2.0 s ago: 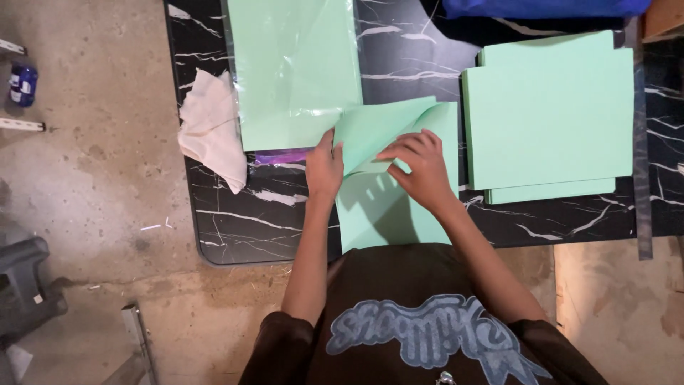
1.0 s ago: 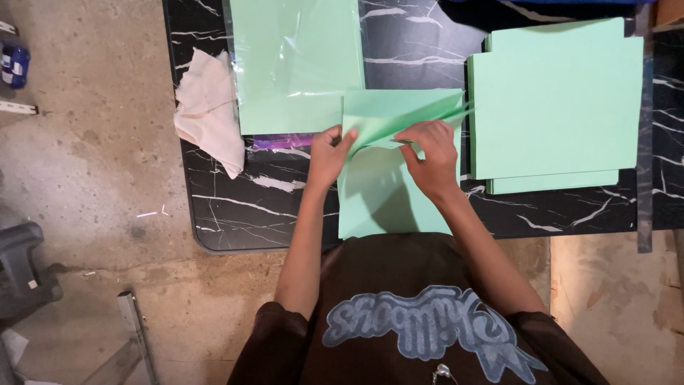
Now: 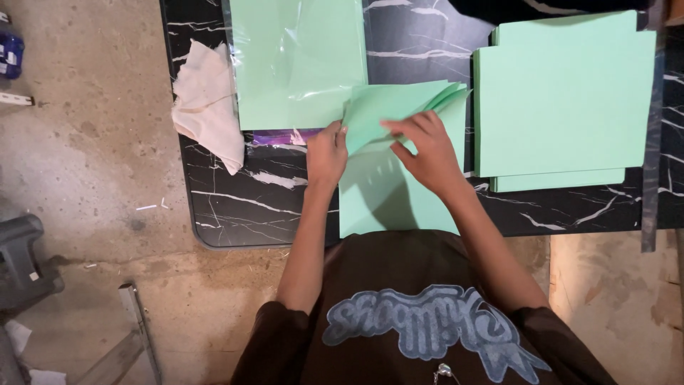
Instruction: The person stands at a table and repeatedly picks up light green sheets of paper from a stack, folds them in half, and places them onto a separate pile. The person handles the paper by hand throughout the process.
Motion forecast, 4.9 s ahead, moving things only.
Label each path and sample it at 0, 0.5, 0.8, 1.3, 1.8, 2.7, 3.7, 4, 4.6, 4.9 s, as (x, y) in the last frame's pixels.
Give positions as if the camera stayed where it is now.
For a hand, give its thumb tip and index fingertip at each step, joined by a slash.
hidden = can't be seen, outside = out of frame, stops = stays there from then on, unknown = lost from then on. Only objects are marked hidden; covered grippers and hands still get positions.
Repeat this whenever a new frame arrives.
left hand: (344, 127)/(341, 128) (344, 135)/(344, 119) (350, 127)/(345, 126) (355, 130)/(359, 126) (352, 115)/(345, 107) (358, 122)/(350, 119) (349, 127)/(331, 91) (351, 137)/(333, 93) (345, 142)/(332, 96) (342, 117)/(336, 99)
right hand: (395, 145)/(385, 130) (379, 128)/(373, 122) (386, 140)/(380, 129) (385, 127)/(390, 117) (396, 136)/(397, 124) (400, 136)/(400, 129) (393, 135)/(393, 125) (372, 123)/(366, 102) (373, 131)/(358, 106) (388, 140)/(387, 130)

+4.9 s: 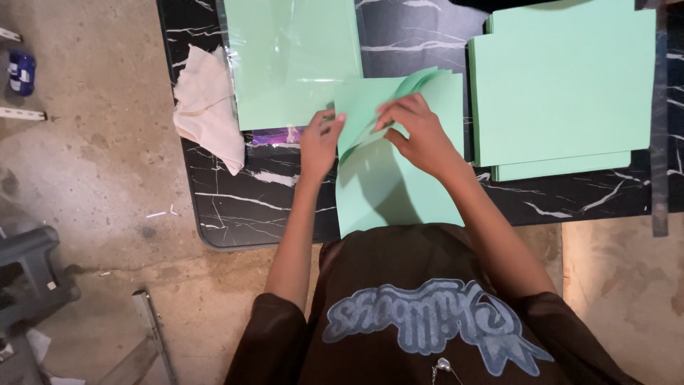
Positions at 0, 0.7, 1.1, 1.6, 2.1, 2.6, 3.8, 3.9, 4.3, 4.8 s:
left hand: (340, 116)/(333, 98) (338, 132)/(344, 124) (343, 135)/(343, 123) (346, 145)/(347, 124) (351, 130)/(344, 129) (349, 125)/(348, 121) (353, 128)/(347, 93) (352, 132)/(351, 98) (364, 127)/(351, 99) (349, 118)/(337, 104)
right hand: (384, 136)/(382, 127) (362, 124)/(350, 88) (364, 131)/(364, 123) (389, 141)/(380, 135) (391, 142)/(387, 135) (392, 141)/(387, 134) (373, 125)/(363, 96) (373, 125)/(362, 97) (386, 125)/(385, 119) (395, 132)/(394, 123)

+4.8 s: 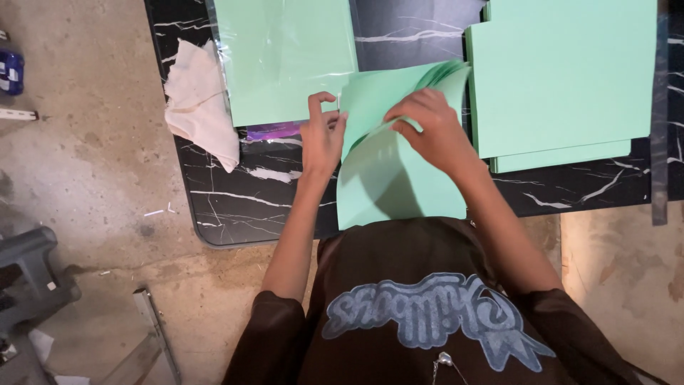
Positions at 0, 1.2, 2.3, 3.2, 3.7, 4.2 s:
left hand: (344, 114)/(331, 99) (346, 116)/(335, 97) (352, 114)/(344, 100) (349, 119)/(346, 74) (367, 110)/(342, 84) (333, 118)/(321, 85)
right hand: (391, 128)/(390, 119) (389, 130)/(389, 121) (376, 122)/(372, 96) (384, 123)/(364, 88) (400, 133)/(391, 126) (388, 119)/(390, 110)

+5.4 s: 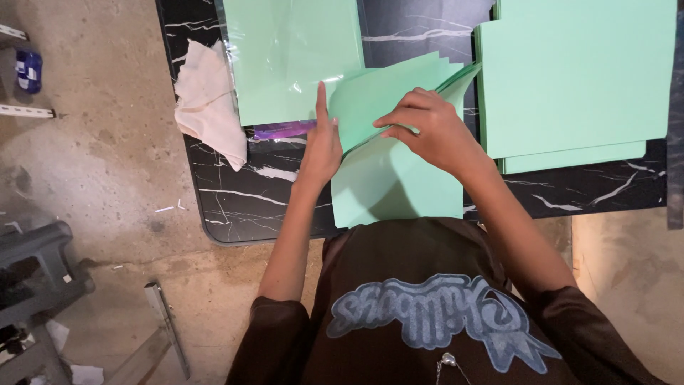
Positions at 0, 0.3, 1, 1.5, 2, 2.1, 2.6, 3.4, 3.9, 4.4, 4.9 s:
left hand: (336, 123)/(316, 85) (338, 110)/(328, 111) (334, 112)/(309, 84) (354, 123)/(337, 109) (351, 127)/(343, 117) (350, 125)/(342, 116) (342, 116)/(351, 122) (360, 113)/(368, 121) (350, 108)/(342, 114) (356, 128)/(362, 103) (356, 113)/(347, 102)
right hand: (382, 137)/(378, 124) (382, 137)/(378, 125) (383, 143)/(380, 131) (382, 124)/(370, 85) (379, 124)/(375, 111) (381, 126)/(378, 116) (389, 143)/(381, 133) (396, 142)/(387, 134) (395, 146)/(385, 129) (382, 131)/(372, 115) (394, 138)/(386, 127)

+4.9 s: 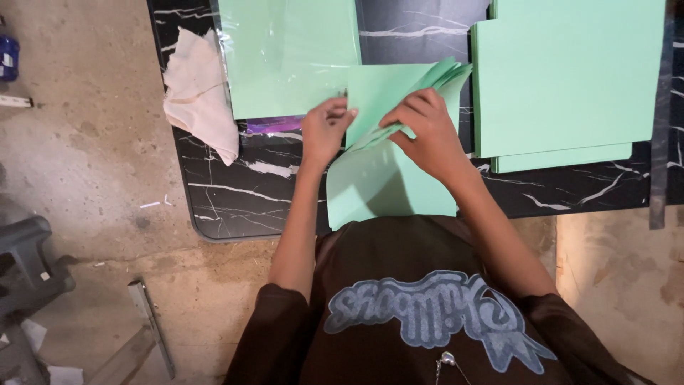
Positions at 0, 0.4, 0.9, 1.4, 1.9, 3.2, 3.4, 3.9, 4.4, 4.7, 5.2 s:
bunch of light green paper sheets: (397, 142) (398, 138) (445, 127) (447, 156) (443, 183) (470, 127) (465, 115) (454, 119) (441, 85) (444, 96) (437, 103)
left hand: (353, 112)/(344, 101) (363, 130)/(355, 122) (368, 146)/(363, 128) (353, 167)/(360, 124) (384, 181)/(385, 131) (403, 145)/(385, 144) (402, 140)/(379, 149) (370, 143)/(367, 107) (381, 121)/(380, 120) (380, 125)/(378, 126) (378, 138)/(377, 130)
right hand: (393, 137)/(386, 126) (389, 114)/(424, 62) (505, 122)/(542, 90) (525, 171)/(530, 124) (521, 172)/(496, 147) (592, 127)/(551, 121) (569, 147)/(533, 128) (469, 140)/(481, 120) (453, 126)/(453, 132) (452, 128)/(450, 125) (440, 137)/(444, 131)

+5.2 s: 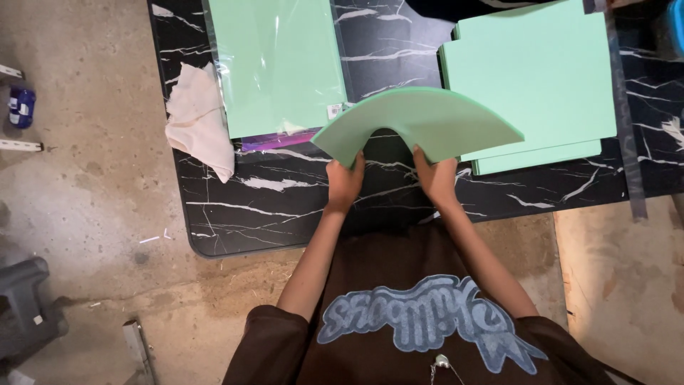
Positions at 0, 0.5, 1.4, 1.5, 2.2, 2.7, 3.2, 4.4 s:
bunch of light green paper sheets: (411, 115) (464, 106) (387, 93) (389, 118) (516, 104) (539, 93) (531, 86) (523, 91)
left hand: (361, 150)/(360, 144) (370, 152)/(372, 139) (389, 188)/(396, 190) (385, 198)/(389, 187) (466, 129)/(462, 103) (490, 106)/(473, 88) (483, 96)/(470, 77) (486, 161)/(471, 171)
right hand: (417, 146)/(420, 141) (421, 152)/(422, 147) (450, 158)/(438, 151) (446, 166)/(441, 158) (581, 157)/(580, 146) (668, 111)/(678, 92) outside (585, 146)/(589, 154)

